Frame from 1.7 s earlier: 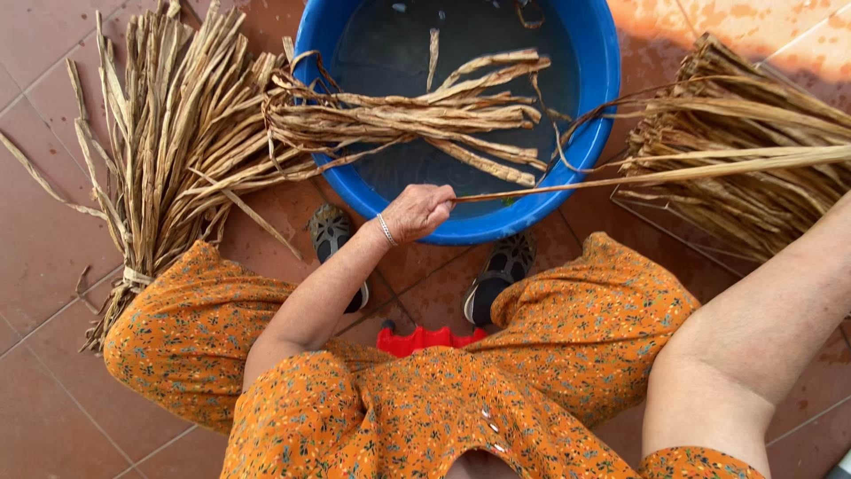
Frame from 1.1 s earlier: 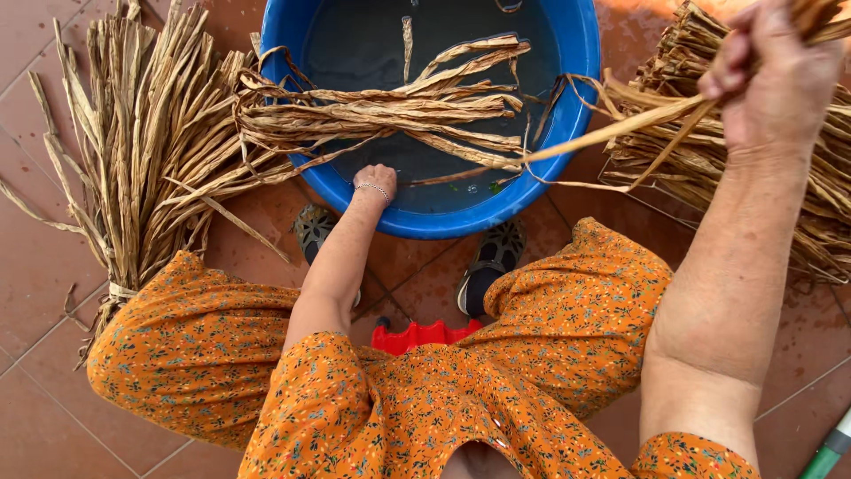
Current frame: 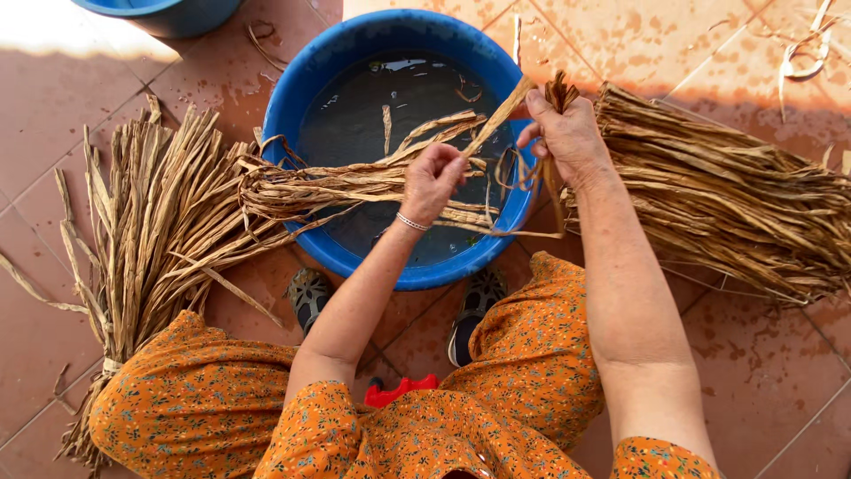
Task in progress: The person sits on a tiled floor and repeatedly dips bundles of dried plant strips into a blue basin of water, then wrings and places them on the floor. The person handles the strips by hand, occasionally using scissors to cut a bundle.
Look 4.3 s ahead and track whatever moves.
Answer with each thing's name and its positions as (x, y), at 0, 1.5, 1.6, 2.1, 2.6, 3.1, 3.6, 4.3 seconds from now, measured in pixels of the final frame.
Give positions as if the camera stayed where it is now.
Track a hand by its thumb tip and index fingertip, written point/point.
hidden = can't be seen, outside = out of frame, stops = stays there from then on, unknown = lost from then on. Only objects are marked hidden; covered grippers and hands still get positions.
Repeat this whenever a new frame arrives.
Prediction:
bunch of long damp plant strips: (548, 153) (618, 167) (625, 175) (634, 180) (640, 184) (610, 172) (584, 184) (524, 144)
left hand: (462, 159)/(460, 158) (464, 240)/(459, 241) (445, 247)/(443, 247) (386, 238)/(386, 236) (390, 242)/(391, 239) (423, 206)/(424, 203) (402, 166)/(399, 163) (492, 109)/(498, 100)

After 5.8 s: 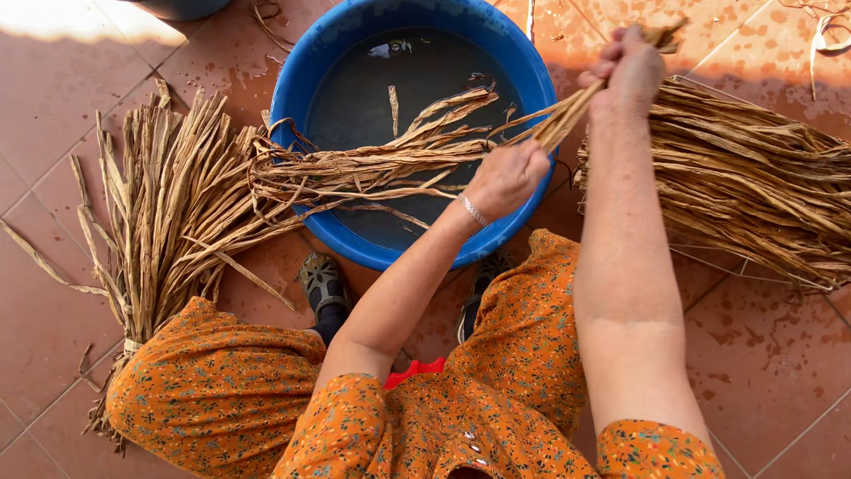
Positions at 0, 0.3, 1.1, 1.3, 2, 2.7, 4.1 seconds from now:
bunch of long damp plant strips: (558, 122) (580, 132) (651, 174) (626, 163) (558, 174) (525, 153) (578, 133)
left hand: (541, 151)/(538, 162) (511, 196)/(507, 201) (413, 243)/(409, 247) (405, 222)/(402, 224) (432, 183)/(431, 183) (503, 106)/(516, 104) (493, 202)/(492, 218)
right hand: (638, 23)/(622, 32) (698, 45)/(687, 47) (798, 112)/(783, 112) unknown

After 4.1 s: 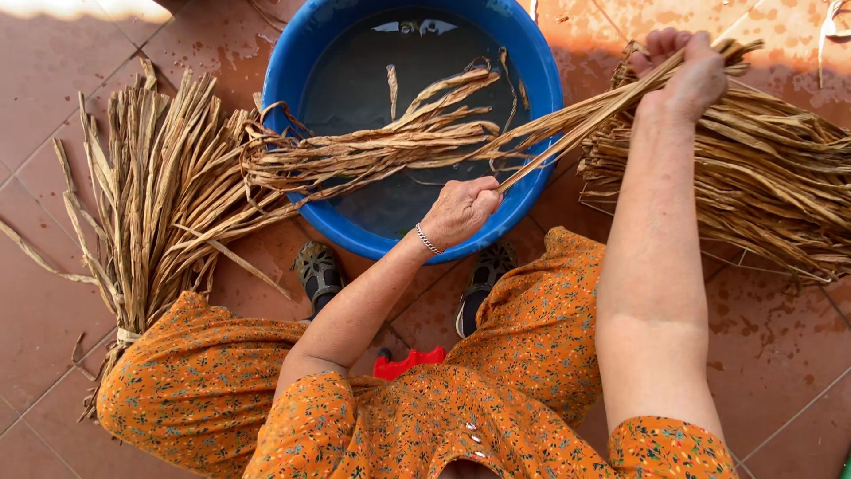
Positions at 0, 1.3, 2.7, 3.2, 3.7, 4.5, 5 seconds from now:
bunch of long damp plant strips: (578, 120) (608, 130) (512, 115) (511, 124) (573, 114) (650, 132) (626, 140)
left hand: (492, 190)/(490, 207) (385, 205)/(382, 210) (470, 139)/(468, 118) (509, 76)/(513, 79) (499, 166)/(501, 175) (417, 214)/(420, 219) (416, 194)/(416, 189)
right hand: (696, 35)/(685, 35) (767, 35)/(747, 43) (522, 41)/(506, 41) (533, 19)/(525, 33) outside/(682, 8) (833, 82)/(815, 97) (732, 56)/(704, 76)

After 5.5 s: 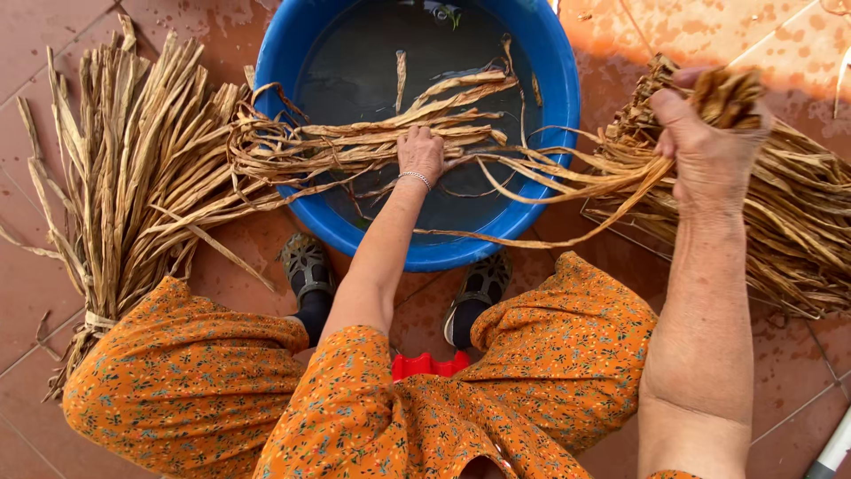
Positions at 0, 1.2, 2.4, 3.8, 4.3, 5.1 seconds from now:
bunch of long damp plant strips: (638, 176) (580, 184) (554, 142) (695, 181) (663, 163) (549, 192)
left hand: (446, 147)/(441, 145) (449, 108)/(455, 75) (502, 176)/(495, 200) (395, 224)/(394, 233) (425, 166)/(426, 160) (441, 136)/(446, 142)
right hand: (669, 88)/(675, 90) (567, 80)/(575, 84) (686, 27)/(657, 30) outside/(850, 127) (834, 104)/(792, 100) (573, 91)/(565, 90)

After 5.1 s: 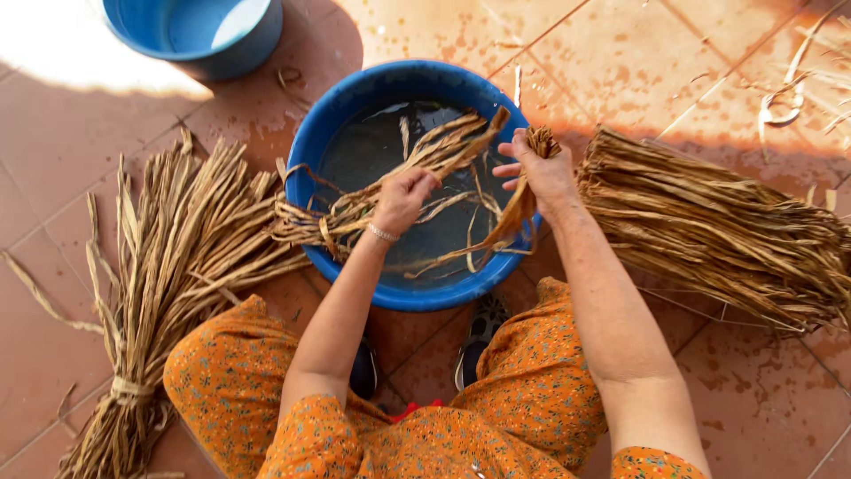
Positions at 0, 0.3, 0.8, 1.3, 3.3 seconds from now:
bunch of long damp plant strips: (516, 210) (519, 198) (519, 205) (556, 171) (623, 203)
left hand: (430, 179)/(435, 185) (473, 184)/(480, 176) (519, 158)/(516, 153) (542, 193)/(533, 198) (390, 246)/(389, 244)
right hand: (519, 134)/(515, 136) (521, 130)/(518, 131) (527, 129)/(524, 133) (609, 98)/(592, 112) (792, 171)/(759, 175)

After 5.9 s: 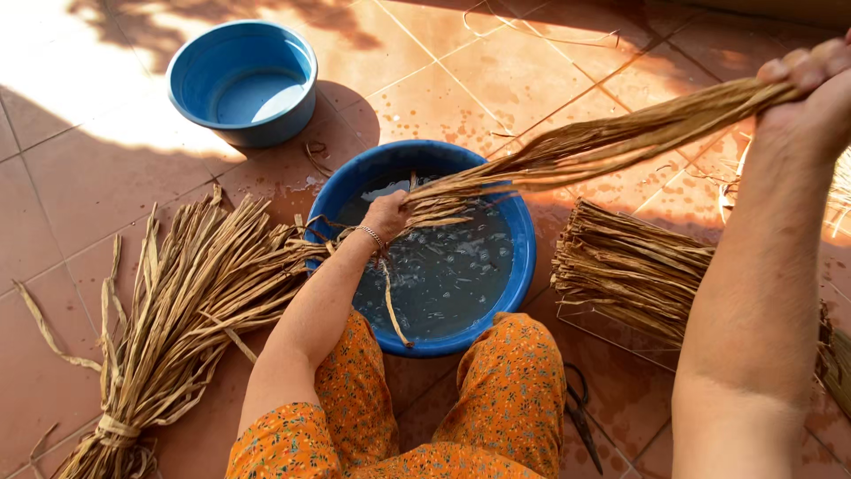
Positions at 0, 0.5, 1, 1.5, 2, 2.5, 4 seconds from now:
bunch of long damp plant strips: (598, 144) (541, 193) (497, 248) (484, 215) (427, 179) (349, 187) (669, 165)
left hand: (416, 207)/(410, 205) (451, 231)/(443, 221) (432, 282)/(425, 264) (498, 197)/(496, 184) (424, 128)/(429, 138) (235, 116)/(271, 137) (572, 71)/(581, 86)

